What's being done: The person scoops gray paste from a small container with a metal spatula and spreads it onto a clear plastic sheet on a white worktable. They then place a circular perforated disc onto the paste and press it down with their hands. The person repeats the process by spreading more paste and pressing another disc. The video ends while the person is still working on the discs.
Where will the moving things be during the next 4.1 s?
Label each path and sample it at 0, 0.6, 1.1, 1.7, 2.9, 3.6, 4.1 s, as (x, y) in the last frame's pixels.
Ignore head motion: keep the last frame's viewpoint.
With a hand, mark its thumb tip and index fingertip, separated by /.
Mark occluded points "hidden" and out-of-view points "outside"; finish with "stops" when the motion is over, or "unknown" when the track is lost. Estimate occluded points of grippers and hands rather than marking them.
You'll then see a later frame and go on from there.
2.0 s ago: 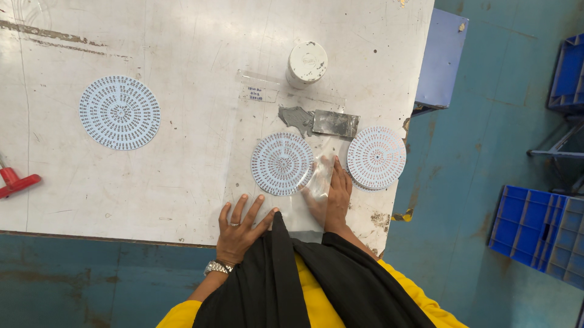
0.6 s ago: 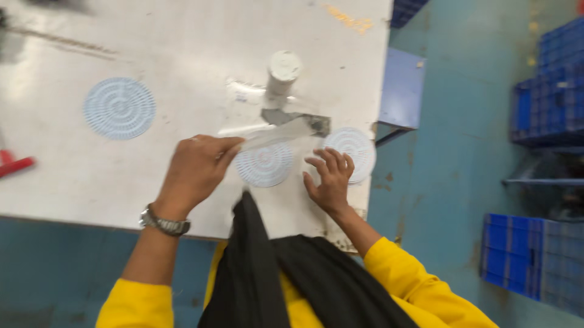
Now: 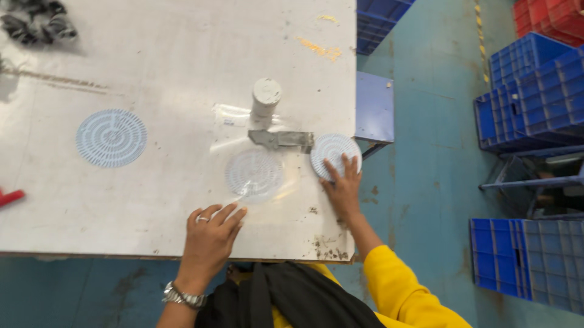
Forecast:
clear plastic stencil sheet: (254, 164) (254, 155) (256, 176) stops
left hand: (240, 225)/(243, 210) (239, 197)/(241, 183) (247, 237)/(248, 216) stops
right hand: (320, 181)/(325, 161) (282, 191)/(283, 178) (273, 197)/(279, 172) (279, 197)/(284, 173) (285, 199)/(285, 175) (279, 199)/(283, 176) (281, 204)/(283, 182)

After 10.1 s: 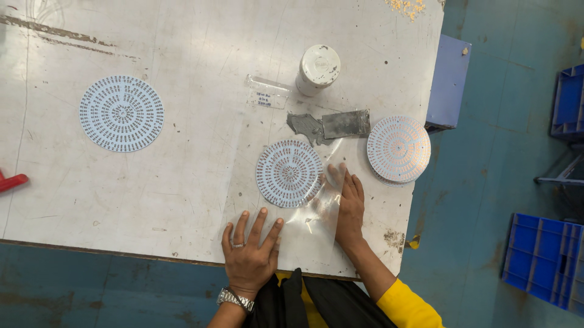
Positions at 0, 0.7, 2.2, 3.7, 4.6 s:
flat metal spatula: (346, 125) (346, 125) (346, 125) (346, 125) (341, 110)
left hand: (278, 239)/(280, 219) (279, 238)/(281, 218) (280, 237)/(281, 219) (276, 231)/(278, 213) (266, 237)/(276, 209)
right hand: (318, 198)/(323, 174) (323, 197)/(324, 174) (318, 198)/(324, 175) (368, 131)/(369, 104) (351, 109)/(345, 99)

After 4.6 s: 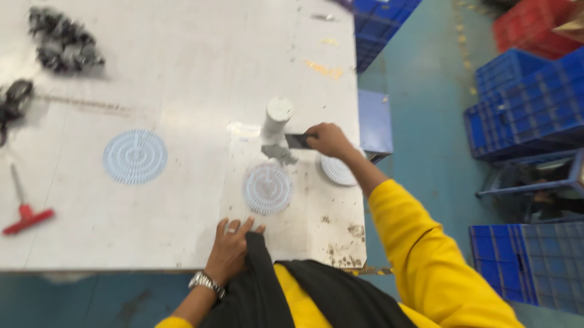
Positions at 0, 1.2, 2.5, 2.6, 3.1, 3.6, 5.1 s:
flat metal spatula: (300, 141) (290, 160) (263, 170) (261, 174) (265, 206) (282, 198) (270, 167)
left hand: (255, 251)/(261, 226) (268, 270)/(268, 229) (258, 282)/(268, 230) (257, 281)/(269, 233) (255, 279)/(266, 240) (250, 279)/(263, 237) (248, 279)/(261, 238)
right hand: (307, 139)/(302, 134) (297, 157)/(289, 156) (273, 179)/(259, 176) (271, 183)/(258, 183) (270, 212)/(264, 213) (289, 198)/(278, 202) (280, 168)/(270, 171)

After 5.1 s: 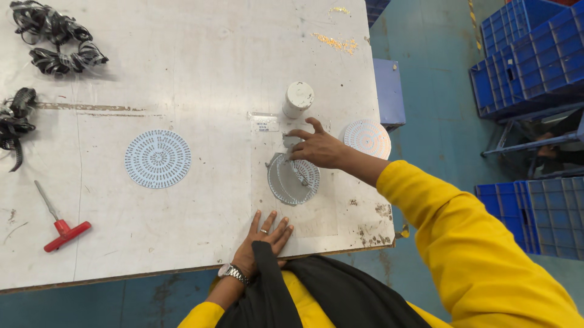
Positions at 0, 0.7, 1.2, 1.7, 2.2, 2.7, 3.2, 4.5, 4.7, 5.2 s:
flat metal spatula: (292, 156) (310, 184) (297, 162) (299, 174) (303, 167) (302, 145) (273, 161) (293, 152) (277, 159) (314, 171)
left hand: (282, 264)/(290, 225) (282, 263)/(289, 226) (281, 266)/(287, 227) (283, 264)/(289, 226) (283, 250)/(289, 225) (284, 249)/(290, 223) (286, 248)/(292, 222) (284, 245)/(292, 222) (284, 260)/(291, 224) (287, 255)/(291, 224)
right hand: (302, 156)/(292, 160) (324, 192)/(311, 188) (311, 168)/(298, 167) (316, 188)/(303, 190) (319, 174)/(306, 172) (316, 160)/(305, 158) (283, 158)/(269, 163) (312, 153)/(297, 158) (279, 156)/(276, 162) (322, 164)/(311, 170)

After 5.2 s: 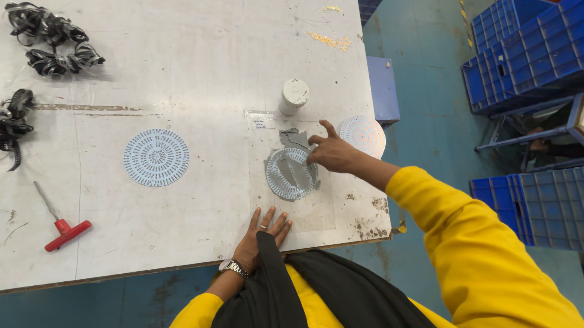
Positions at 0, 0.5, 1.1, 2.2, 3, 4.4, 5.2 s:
flat metal spatula: (310, 168) (310, 171) (287, 161) (289, 161) (303, 163) (313, 179) (296, 121)
left hand: (285, 251)/(289, 220) (281, 239)/(290, 218) (284, 242)/(291, 219) (284, 243)/(290, 219) (284, 244)/(290, 219) (277, 247)/(286, 224) (286, 220)/(285, 217)
right hand: (318, 160)/(308, 167) (324, 162)/(305, 159) (297, 155)/(286, 154) (289, 151)/(283, 157) (307, 162)/(299, 167) (314, 176)/(315, 180) (299, 116)/(292, 70)

